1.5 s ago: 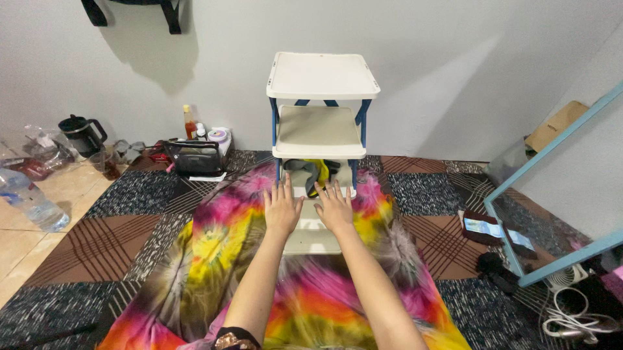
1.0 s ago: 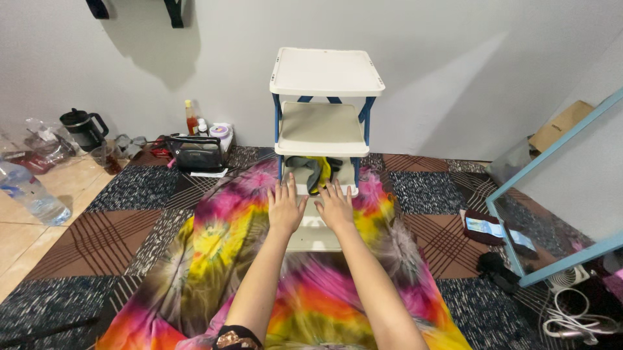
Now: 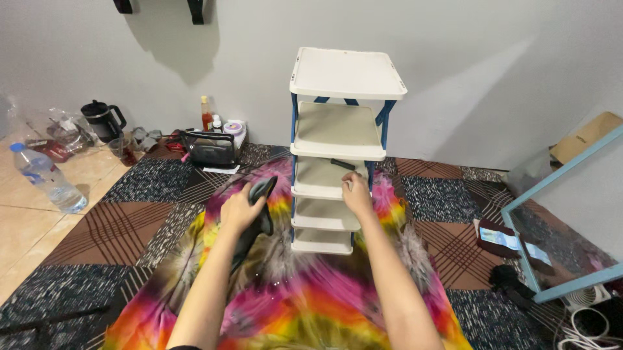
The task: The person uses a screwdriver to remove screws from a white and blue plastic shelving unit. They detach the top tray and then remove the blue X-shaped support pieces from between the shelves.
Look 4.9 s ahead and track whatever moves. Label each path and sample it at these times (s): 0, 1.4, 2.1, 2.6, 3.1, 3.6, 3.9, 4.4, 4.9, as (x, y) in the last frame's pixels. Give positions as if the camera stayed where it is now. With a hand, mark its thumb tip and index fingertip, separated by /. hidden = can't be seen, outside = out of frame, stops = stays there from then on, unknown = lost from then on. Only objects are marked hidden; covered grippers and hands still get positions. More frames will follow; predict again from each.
grey and yellow cloth: (256, 220) (246, 252) stops
black-handled screwdriver: (342, 164) (337, 176) (342, 186) (378, 146) (345, 158) (343, 176) (336, 162) (326, 165) (315, 153)
left hand: (263, 199)/(251, 187) (295, 148)/(283, 139) (293, 150)/(285, 142) (291, 148)/(282, 134) (339, 148)/(342, 143) (338, 145)/(343, 140) (334, 145)/(335, 144) (316, 147)/(321, 145) (290, 147)/(297, 151)
right hand: (344, 182)/(345, 177) (348, 184)/(345, 173) (337, 192)/(337, 190) (370, 153)/(376, 149) (344, 162)/(341, 161) (345, 163)/(336, 166) (336, 164)/(331, 164) (327, 171)/(329, 169) (318, 156)/(318, 146)

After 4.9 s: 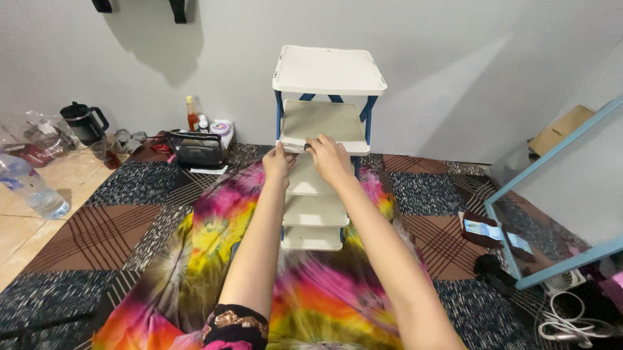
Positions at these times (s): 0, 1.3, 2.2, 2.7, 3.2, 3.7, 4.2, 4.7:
left hand: (279, 142)/(287, 147) (280, 151)/(275, 142) stops
right hand: (308, 150)/(307, 141) (301, 146)/(291, 143) (308, 149)/(295, 145) (309, 146)/(291, 141) (294, 147)/(291, 143) (299, 148)/(294, 143) (304, 167)/(291, 149) (298, 163)/(286, 145)

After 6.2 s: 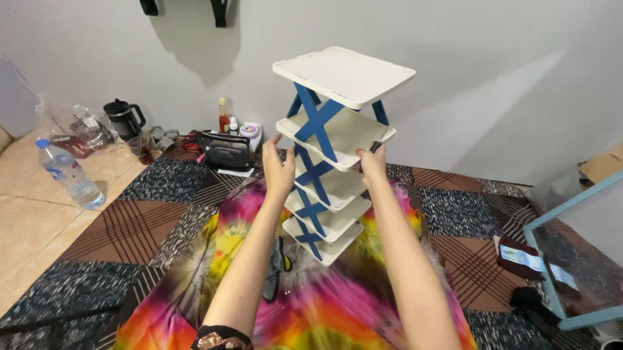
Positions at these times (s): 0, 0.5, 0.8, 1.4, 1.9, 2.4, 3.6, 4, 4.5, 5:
black-handled screwdriver: (374, 148) (417, 148) (401, 179) (383, 185) (382, 183) (385, 184) (382, 178) (388, 180) (399, 184) (393, 187)
left hand: (291, 149)/(281, 138) (338, 146)/(329, 146) (350, 149)/(344, 149) (349, 149)/(345, 155) (350, 151)/(346, 159) (348, 145)/(345, 154) (349, 147)/(345, 155) (348, 148)/(344, 157) (350, 146)/(343, 158) (351, 143)/(347, 153)
right hand: (357, 149)/(369, 140) (413, 146)/(416, 148) (397, 183)/(399, 172) (389, 194)/(382, 180) (389, 192)/(378, 179) (386, 189)/(379, 176) (392, 183)/(383, 176) (391, 183)/(383, 178) (390, 184)/(384, 177) (386, 182)/(383, 171)

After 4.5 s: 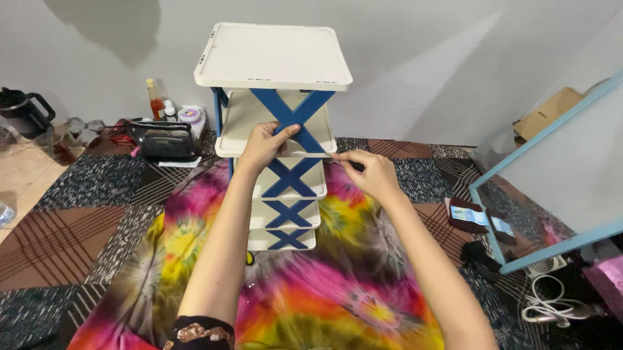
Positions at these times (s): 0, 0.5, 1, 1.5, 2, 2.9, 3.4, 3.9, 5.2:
black-handled screwdriver: (349, 162) (344, 165) (343, 165) (329, 169) (326, 169) (321, 168) (320, 172) (321, 170) (324, 167)
right hand: (341, 163)/(335, 156) (337, 162)/(333, 150) (337, 164)/(333, 155) (330, 176)/(327, 156) (328, 175)/(326, 159) (320, 173)/(321, 160) (317, 176)/(318, 162) (318, 173)/(319, 161) (323, 170)/(324, 161)

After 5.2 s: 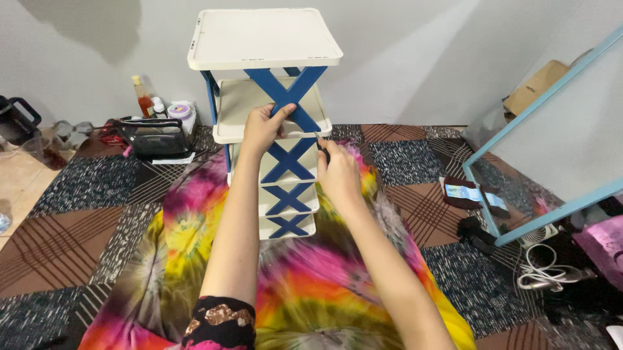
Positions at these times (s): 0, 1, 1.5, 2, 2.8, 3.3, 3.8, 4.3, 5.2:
black-handled screwdriver: (322, 149) (317, 154) (323, 148) (325, 150) (324, 144) (345, 140) (309, 99) (296, 92) (304, 87)
left hand: (292, 105)/(290, 118) (292, 106)/(292, 116) (292, 106)/(290, 116) (294, 106)/(291, 119) (294, 108)/(292, 120) (297, 107)/(283, 103) (235, 77)/(240, 71) (250, 79)/(257, 81) (254, 77)/(260, 86)
right hand: (321, 152)/(322, 143) (313, 154)/(314, 142) (318, 147)/(319, 135) (321, 150)/(323, 140) (320, 145)/(321, 136) (340, 140)/(343, 130) (302, 104)/(301, 87) (289, 95)/(295, 85) (295, 91)/(292, 80)

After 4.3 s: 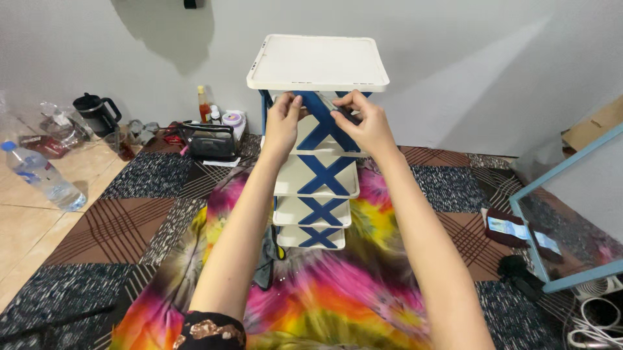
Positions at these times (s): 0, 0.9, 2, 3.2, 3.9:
right hand: (333, 114)/(340, 106) (340, 112)/(339, 100) (329, 111)/(329, 104) (325, 109)/(326, 100) (327, 110)/(330, 105)

